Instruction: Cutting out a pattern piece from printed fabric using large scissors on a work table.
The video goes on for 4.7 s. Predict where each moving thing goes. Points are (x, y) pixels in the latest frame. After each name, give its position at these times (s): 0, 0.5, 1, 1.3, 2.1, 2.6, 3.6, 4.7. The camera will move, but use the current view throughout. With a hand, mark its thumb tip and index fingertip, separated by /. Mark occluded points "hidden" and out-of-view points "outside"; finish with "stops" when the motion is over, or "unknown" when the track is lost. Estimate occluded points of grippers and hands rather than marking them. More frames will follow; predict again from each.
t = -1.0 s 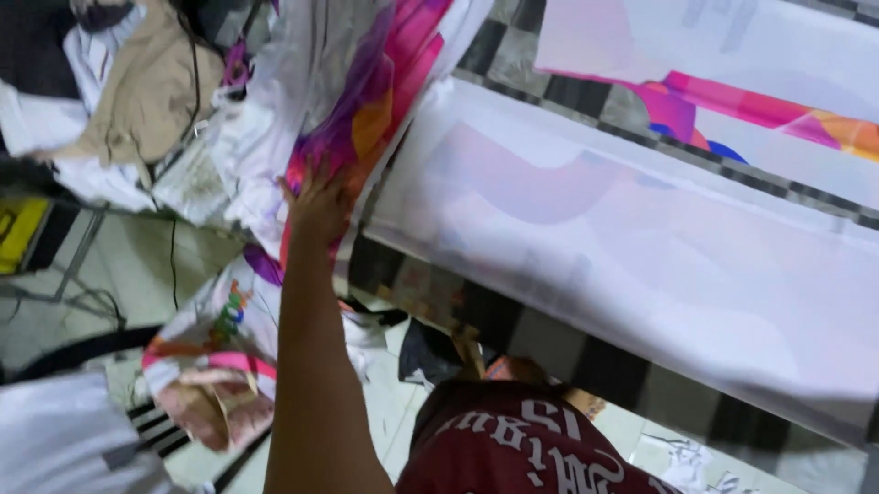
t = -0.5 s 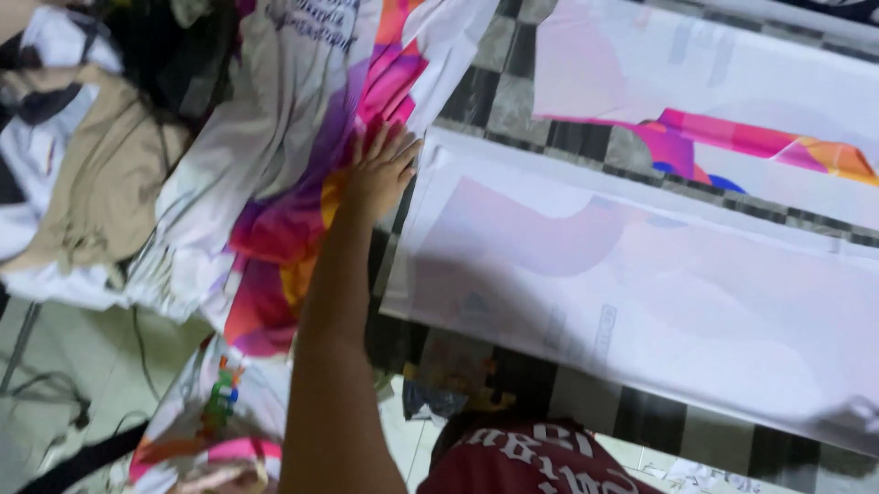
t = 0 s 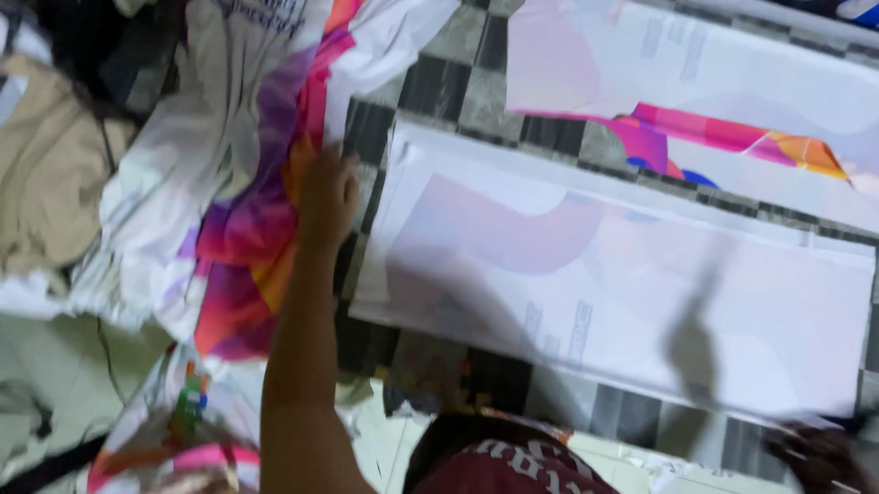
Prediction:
large black scissors: hidden (530, 403) (443, 417) (401, 407) (424, 378) (424, 343) (422, 354) (422, 354)
folded white printed fabric panel: (618, 274) (618, 274) (597, 265) (595, 270) (610, 285) (561, 268) (553, 253) (599, 259)
pink, purple and orange printed fabric: (268, 178) (259, 216) stops
left hand: (352, 167)/(354, 153) (360, 324)/(359, 315) (356, 325)/(355, 316) (351, 316)/(352, 306) (345, 305)/(343, 298) (385, 324)/(384, 316) (388, 312)/(391, 304) (373, 310)/(366, 312)

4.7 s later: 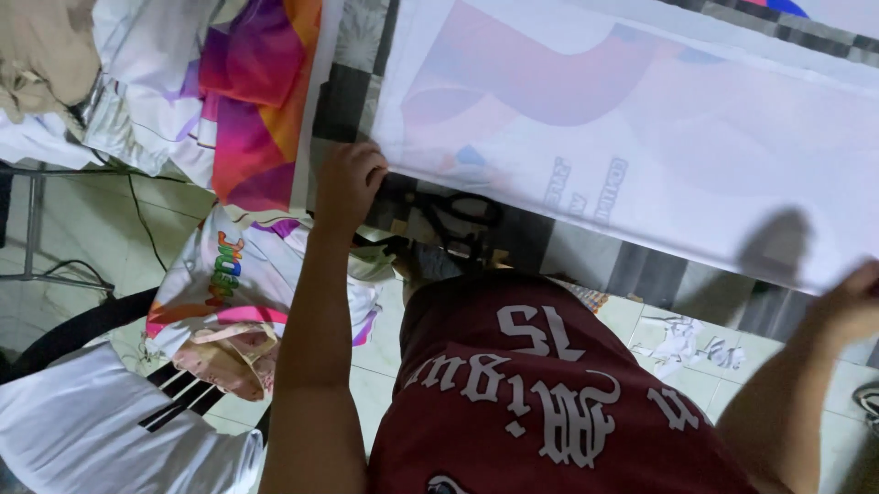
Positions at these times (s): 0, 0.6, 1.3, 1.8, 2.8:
folded white printed fabric panel: (639, 130) (606, 129) (597, 135) (596, 135) (588, 116)
left hand: (387, 163)/(380, 166) (376, 170)/(367, 170) (364, 166)/(354, 164) (359, 160)/(347, 162) (348, 153)/(345, 156)

